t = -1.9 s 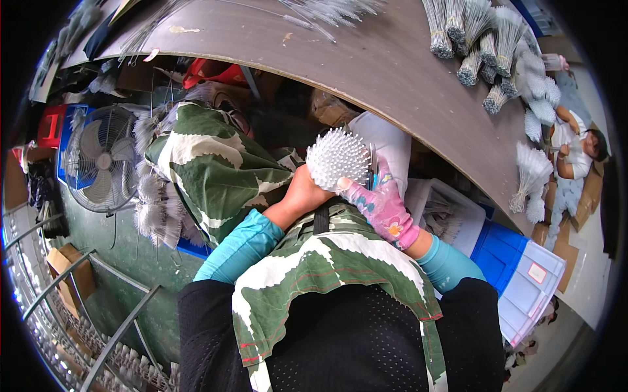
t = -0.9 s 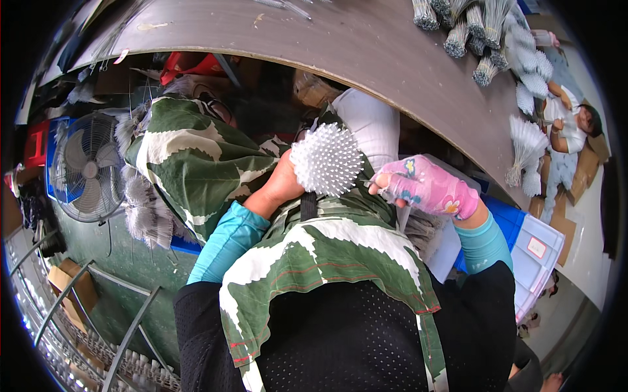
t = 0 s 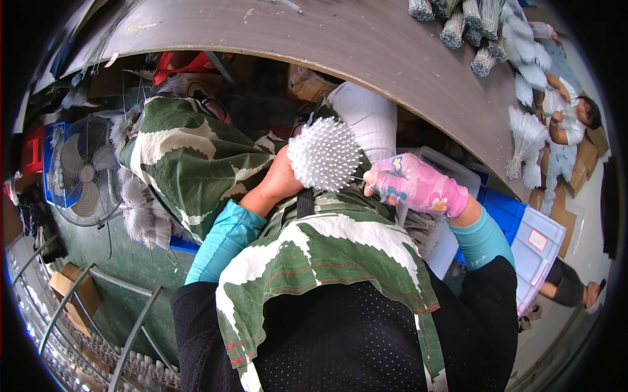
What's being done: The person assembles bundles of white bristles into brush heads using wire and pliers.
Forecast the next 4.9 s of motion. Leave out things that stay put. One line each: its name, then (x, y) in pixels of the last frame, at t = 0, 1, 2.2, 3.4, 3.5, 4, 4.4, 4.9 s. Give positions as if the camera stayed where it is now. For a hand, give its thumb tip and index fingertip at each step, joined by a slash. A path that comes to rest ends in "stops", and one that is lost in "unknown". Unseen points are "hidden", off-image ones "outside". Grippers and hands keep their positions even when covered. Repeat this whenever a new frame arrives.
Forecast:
bundle of white bristle brushes: (324, 155) (330, 159) (333, 157) (338, 149) (338, 142) (334, 122) (332, 130) (320, 130)
small blue-handled snips: (364, 182) hidden hidden hidden (354, 180) (356, 137) (346, 151) (475, 67)
left hand: (326, 168)/(329, 142) (330, 172)/(335, 147) (331, 170)/(336, 146) (330, 164)/(322, 142) (334, 165)/(325, 135) (337, 163)/(328, 127) (337, 167)/(323, 132) (327, 166)/(312, 122)
right hand: (367, 176)/(374, 195) (364, 183)/(373, 188) (361, 184)/(375, 196) (353, 183)/(363, 200) (356, 172)/(363, 191) (349, 149)/(347, 127) (348, 156)/(338, 137) (472, 27)/(471, 14)

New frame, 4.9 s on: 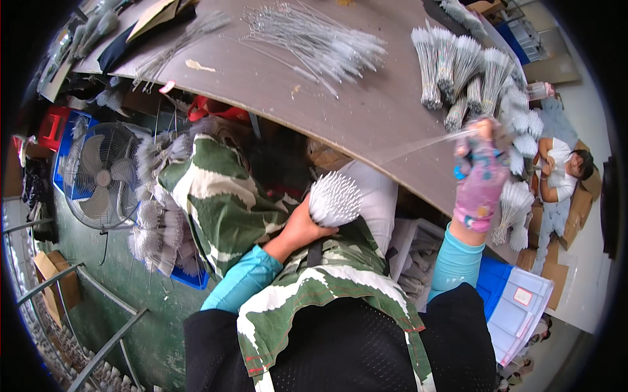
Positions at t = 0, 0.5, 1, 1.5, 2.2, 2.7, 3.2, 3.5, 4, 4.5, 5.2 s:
bundle of white bristle brushes: (335, 199) (334, 205) (331, 203) (331, 205) (332, 206) (329, 199) (327, 204) (326, 209) (332, 220) stops
small blue-handled snips: (463, 162) (401, 104) (235, 371) hidden hidden hidden (371, 194) (368, 207) (383, 217) (380, 234) (363, 246)
single thin wire brush: (424, 144) (409, 91) (367, 5) hidden hidden hidden hidden hidden hidden hidden hidden
left hand: (336, 230)/(328, 192) (341, 226)/(342, 195) (336, 224)/(332, 197) (335, 227)/(330, 198) (328, 222)/(322, 199) (332, 210)/(322, 187) (338, 221)/(339, 196) (332, 222)/(336, 199) (328, 223)/(330, 212) (330, 226)/(333, 212) (332, 229)/(334, 211)
right hand: (466, 129)/(467, 118) (392, 90)/(386, 88) (299, 295)/(254, 280) (300, 192)/(268, 164) (354, 34)/(353, 33) (374, 40)/(367, 35) (361, 198)/(348, 193) (359, 212)/(349, 202) (391, 210)/(375, 219) (385, 228)/(382, 239) (368, 245)/(368, 249)

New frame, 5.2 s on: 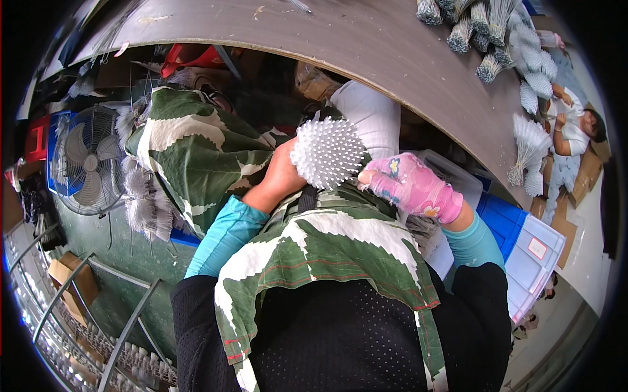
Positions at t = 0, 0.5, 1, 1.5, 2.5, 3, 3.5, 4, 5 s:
bundle of white bristle brushes: (327, 154) (327, 147) (328, 147) (330, 147) (337, 159) (339, 160) (339, 159) (342, 163) (328, 143)
small blue-handled snips: (359, 179) (351, 190) (345, 191) (371, 161) hidden hidden hidden hidden (379, 122)
left hand: (324, 163)/(325, 142) (328, 159)/(325, 136) (328, 161)/(325, 137) (327, 162)/(327, 138) (332, 168)/(339, 141) (332, 169)/(338, 140) (335, 167)/(337, 137) (334, 169)/(334, 145) (330, 160)/(331, 129)
right hand: (364, 178)/(365, 183) (360, 186)/(359, 201) (352, 186)/(351, 200) (381, 153)/(371, 171) (353, 121)/(368, 116) (344, 125)/(365, 113) (347, 140)/(362, 140) (342, 161)/(369, 151) (378, 106)/(364, 127)

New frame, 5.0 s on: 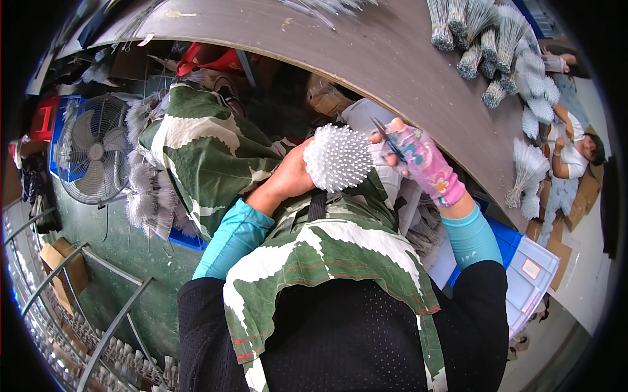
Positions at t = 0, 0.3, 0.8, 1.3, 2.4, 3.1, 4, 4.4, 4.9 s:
small blue-handled snips: (390, 141) (384, 164) hidden hidden (377, 175) (392, 160) (383, 172) (384, 166) (384, 159)
right hand: (390, 126)/(374, 145) (392, 153)/(380, 168) (374, 173)/(387, 187) (377, 170)/(388, 187) (375, 176)/(365, 161) (383, 166)/(377, 146) (373, 171)/(373, 155) (409, 136)/(407, 127) (369, 161)/(367, 146)

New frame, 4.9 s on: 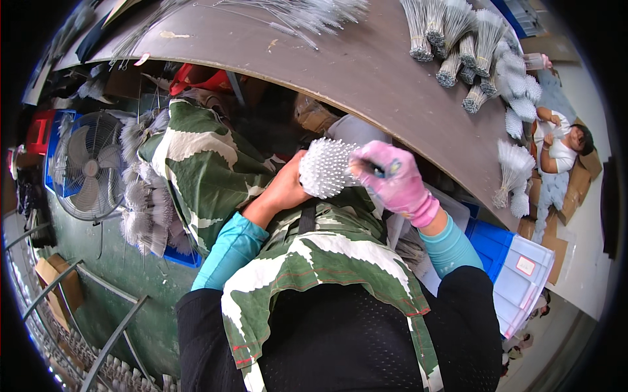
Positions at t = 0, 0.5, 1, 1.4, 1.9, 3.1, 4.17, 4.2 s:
bundle of white bristle brushes: (329, 168) (323, 143) (323, 142) (313, 153) (315, 168) (323, 175) stops
small blue-handled snips: (372, 169) (381, 140) (361, 147) (345, 174) (368, 164) hidden hidden hidden
left hand: (326, 183)/(328, 157) (320, 176)/(318, 148) (327, 181)/(309, 140) (326, 172)/(322, 151) (324, 176)/(328, 157) stops
right hand: (358, 171)/(356, 157) (366, 139)/(359, 129) (330, 164)/(345, 129) (317, 199)/(336, 151) (358, 169)/(354, 163) (355, 197)/(358, 202) (349, 204)/(352, 221) (350, 202)/(351, 220)

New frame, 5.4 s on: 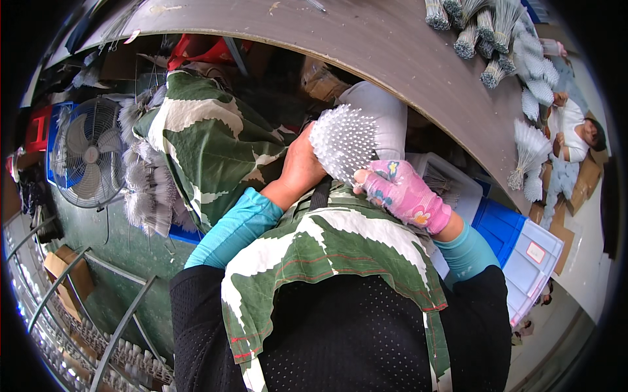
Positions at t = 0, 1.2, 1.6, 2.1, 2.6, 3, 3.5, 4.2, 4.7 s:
bundle of white bristle brushes: (343, 143) (351, 146) (345, 150) (335, 132) (329, 136) (329, 139) (332, 141) (337, 142) (338, 146)
small blue-handled snips: hidden (386, 141) (367, 140) (393, 94) (360, 105) (384, 109) hidden hidden (377, 155)
left hand: (341, 155)/(335, 125) (345, 155)/(338, 128) (346, 159)/(338, 129) (344, 146)/(341, 113) (327, 143)/(327, 119) (320, 141)/(326, 124) (321, 145)/(325, 130) (331, 153)/(329, 138) (334, 154)/(333, 132)
right hand: (360, 175)/(361, 191) (370, 149)/(377, 155) (348, 166)/(357, 137) (380, 100)/(375, 96) (355, 114)/(347, 102) (386, 108)/(371, 109) (385, 139)/(398, 148) (382, 143)/(393, 149) (380, 147)/(385, 173)

